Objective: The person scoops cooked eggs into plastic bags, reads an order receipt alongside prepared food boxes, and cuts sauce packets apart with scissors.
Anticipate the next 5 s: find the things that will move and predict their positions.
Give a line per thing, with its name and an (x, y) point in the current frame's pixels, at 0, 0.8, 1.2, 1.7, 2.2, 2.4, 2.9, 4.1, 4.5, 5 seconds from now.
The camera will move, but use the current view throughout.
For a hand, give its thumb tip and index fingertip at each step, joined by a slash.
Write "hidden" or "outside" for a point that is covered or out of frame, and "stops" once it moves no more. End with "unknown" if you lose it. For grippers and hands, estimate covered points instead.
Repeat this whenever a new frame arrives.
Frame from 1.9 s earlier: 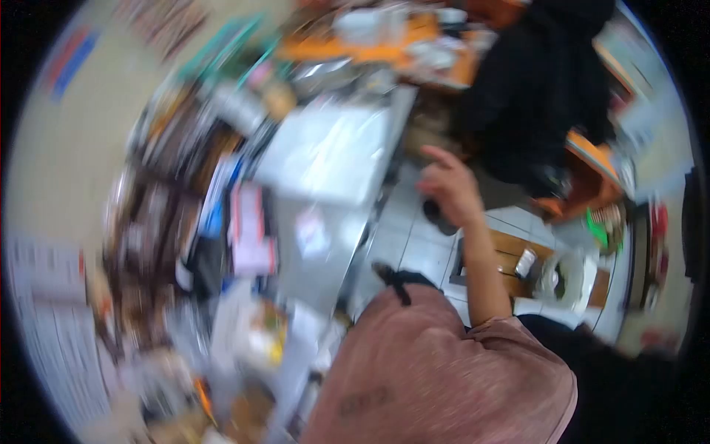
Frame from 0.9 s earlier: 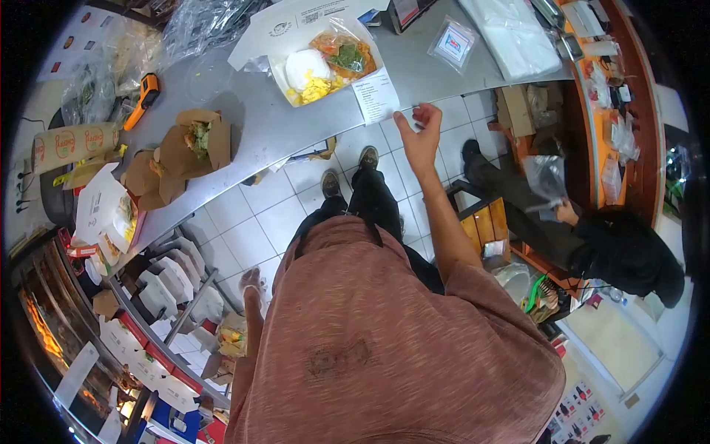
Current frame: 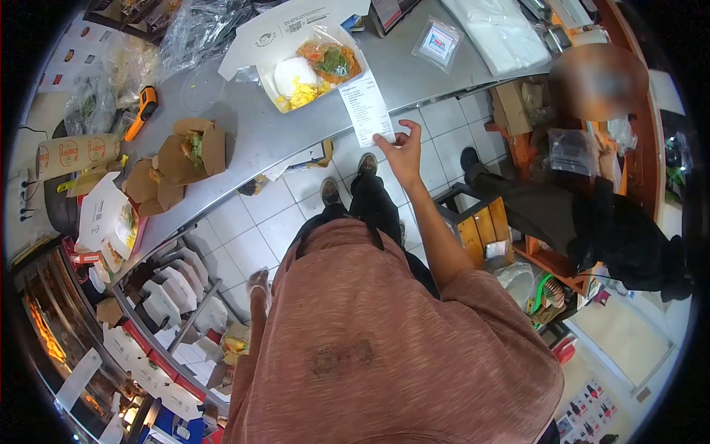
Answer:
small clear plastic cup: hidden hidden (609, 79) (483, 49) (406, 47) (250, 103) (92, 230) (50, 271) (57, 250) (68, 238)
red measuring scoop: hidden hidden hidden hidden hidden hidden (37, 252) (66, 199) (77, 192) (76, 220)
left hand: (264, 269)/(263, 268) (262, 237)/(261, 236) (267, 229)/(267, 230) (278, 220)/(280, 223) (291, 189)/(269, 167) (268, 142)/(213, 78) (89, 252)/(89, 210) (48, 267)/(56, 252) (52, 240)/(63, 231) (60, 226)/(74, 220)
right hand: (376, 139)/(400, 124) (527, 126)/(527, 116) (567, 129)/(568, 121) (464, 76)/(481, 57) (424, 22)/(395, 32) (269, 59)/(250, 109) (95, 176)/(115, 225) (80, 201)/(82, 196) (93, 197)/(96, 194) (90, 220)/(92, 217)

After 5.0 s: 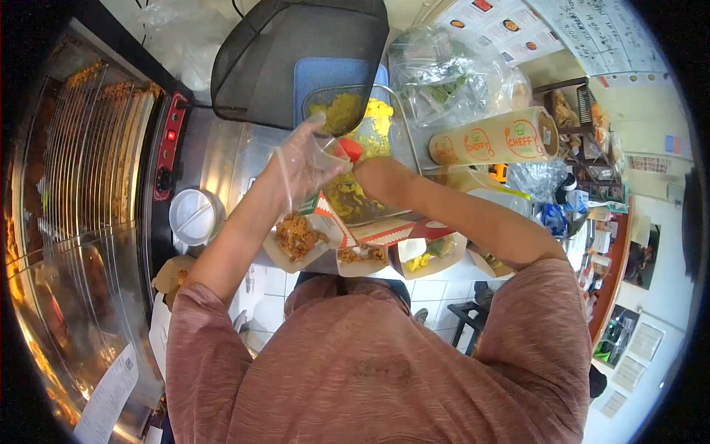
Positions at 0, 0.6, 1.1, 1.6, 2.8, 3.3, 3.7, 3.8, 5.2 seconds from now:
small clear plastic cup: (322, 157) (304, 157) (388, 123) (392, 130) (302, 176) (302, 171) (302, 168) (303, 169) (296, 164)
red measuring scoop: (349, 150) (342, 163) (421, 106) (394, 133) (386, 128) (342, 156) (362, 145) (362, 152) (358, 158)
left hand: (323, 117)/(333, 139) (296, 122)/(314, 140) (371, 83)/(397, 110) (368, 78)/(405, 111) (299, 145)/(315, 157) (296, 141)/(318, 155) (295, 138)/(318, 152) (296, 138)/(318, 154) (290, 132)/(314, 144)
right hand: (369, 180)/(370, 177) (363, 167)/(362, 179) (443, 152)/(439, 138) (438, 184)/(421, 154) (395, 159)/(393, 151) (365, 160)/(361, 166) (379, 170)/(374, 164) (377, 175)/(373, 169) (389, 171)/(378, 169)

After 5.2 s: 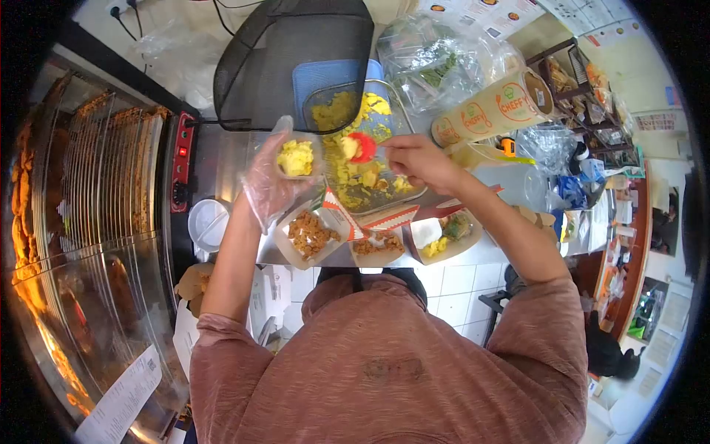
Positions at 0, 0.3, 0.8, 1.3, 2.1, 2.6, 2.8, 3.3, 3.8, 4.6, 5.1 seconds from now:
small clear plastic cup: (296, 158) (327, 141) (339, 140) (317, 144) (579, 279) (581, 245) (580, 234) (580, 234) (580, 234) hidden hidden
red measuring scoop: (358, 148) (349, 113) (356, 127) (383, 107) (370, 139) stops
open meal box with rice, egg and chicken: (443, 234) (443, 234) (443, 234) (443, 234) (443, 234) (443, 234) (443, 234) (443, 234) (443, 234) (448, 231) (483, 244)
left hand: (285, 128)/(311, 138) (298, 102)/(341, 118) (313, 101)/(358, 122) (297, 118)/(331, 118) (573, 257)/(560, 252) (548, 273)/(543, 272) (543, 273)/(538, 273) (527, 268)/(522, 269) (501, 263)/(485, 251) (437, 264)/(420, 259) (466, 264)/(463, 253)
right hand: (386, 153)/(376, 154) (399, 158)/(374, 133) (417, 177)/(385, 149) (435, 165)/(432, 153) (571, 285)/(592, 269) (578, 240)/(587, 247) (578, 243)/(584, 248) (571, 267)/(568, 269) (549, 256)/(550, 249) (497, 247)/(495, 235) (501, 249)/(498, 244)

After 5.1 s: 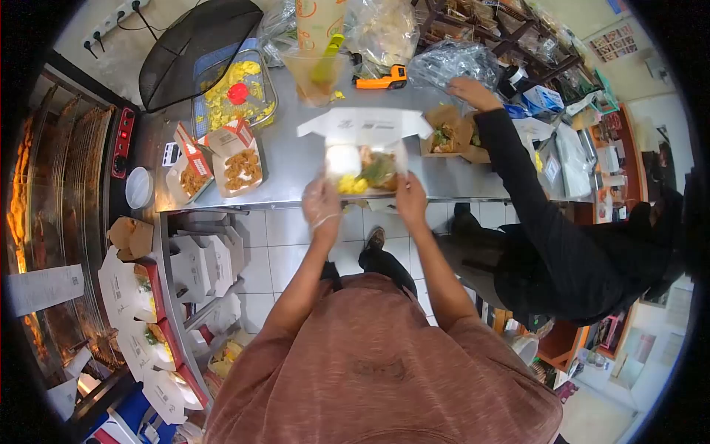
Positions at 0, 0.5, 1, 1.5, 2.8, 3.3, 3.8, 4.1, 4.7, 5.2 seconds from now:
open meal box with rice, egg and chicken: (364, 166) (395, 130) stops
carton of crispy chicken bites: (240, 168) (240, 168) (254, 164) (334, 137) stops
carton of crispy chicken bites: (191, 178) (191, 178) (191, 178) (188, 176) (285, 146) stops
brown paper box of fried chicken: (131, 238) (131, 238) (131, 238) (131, 238) (131, 234) (131, 239) (393, 188) (462, 167) (452, 169) (452, 169)
open meal box with rice, egg and chicken: (135, 286) (135, 286) (135, 286) (135, 286) (135, 286) (135, 286) (135, 286) (135, 286) (143, 288) (157, 249)
left hand: (329, 182)/(326, 172) (356, 155)/(346, 148) (240, 185)/(241, 181) (170, 189)/(161, 191) (150, 309)/(157, 302) (163, 307)/(164, 300) (160, 304)/(158, 296) (162, 301)/(162, 292) (155, 302)/(162, 296) (162, 279)/(162, 273)
right hand: (400, 175)/(400, 173) (428, 161)/(424, 155) (269, 160)/(276, 156) (298, 193)/(295, 191) (126, 231)/(142, 224) (136, 235)/(133, 226) (412, 203)/(405, 193) (477, 184)/(467, 181) (142, 267)/(148, 256) (180, 234)/(180, 231)

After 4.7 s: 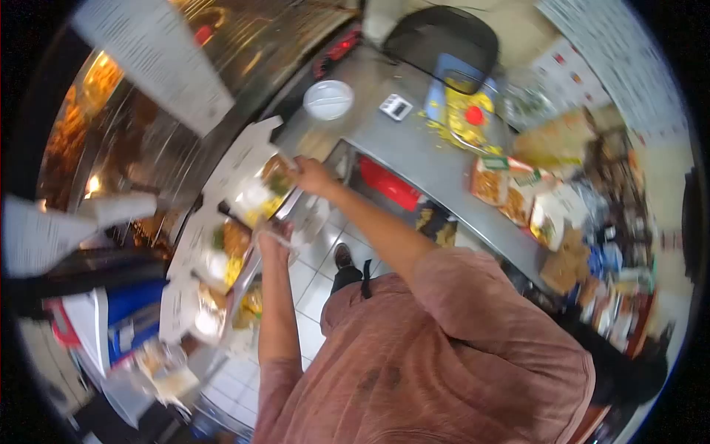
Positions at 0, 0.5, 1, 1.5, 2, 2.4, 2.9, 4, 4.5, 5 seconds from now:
open meal box with rice, egg and chicken: (264, 190) (338, 173) (450, 165) stops
open meal box with rice, egg and fried chicken: (224, 253) (224, 253) (224, 253) (222, 258) (248, 211) (272, 172) (277, 165) stops
long order receipt: (159, 60) (159, 60) (159, 60) (159, 60) (159, 60) (159, 60) outside (642, 282) (626, 269) (625, 267)
left hand: (262, 212)/(273, 213) (313, 202)/(308, 194) (425, 173)/(417, 165) (236, 290)/(237, 293) (254, 241)/(243, 245) (275, 202)/(266, 203) (269, 246)/(264, 245) (591, 286)/(579, 292) (582, 299)/(575, 297) (577, 302)/(571, 300)
right hand: (285, 171)/(294, 165) (384, 182)/(383, 179) (473, 193)/(473, 186) (290, 238)/(291, 219) (276, 193)/(279, 190) (288, 108)/(289, 103) outside (651, 273)/(651, 258) (653, 261)/(654, 247) (654, 257)/(654, 242)

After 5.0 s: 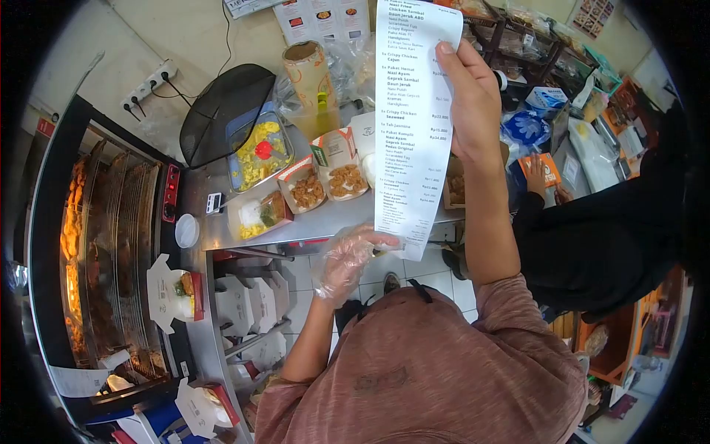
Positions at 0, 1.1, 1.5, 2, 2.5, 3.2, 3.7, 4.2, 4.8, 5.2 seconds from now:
long order receipt: (415, 127) (424, 138) (418, 147) (418, 143) (400, 133) (294, 161) (265, 140) (273, 131) (282, 190) (283, 211)
left hand: (370, 250)/(393, 243) (378, 273)/(397, 262) (375, 272)/(396, 262) (376, 270)/(399, 261) (353, 264)/(378, 256) (244, 148)/(296, 137) (233, 94)/(263, 57) (235, 84)/(235, 71) (245, 124)/(244, 123) (239, 145)/(228, 142)
right hand: (441, 49)/(420, 35) (451, 46)/(434, 34) (447, 35)/(426, 26) (444, 33)/(424, 24) (427, 40)/(414, 31) (319, 152)/(311, 146) (310, 165)/(301, 162) (488, 7)/(490, 5) outside (482, 4)/outside

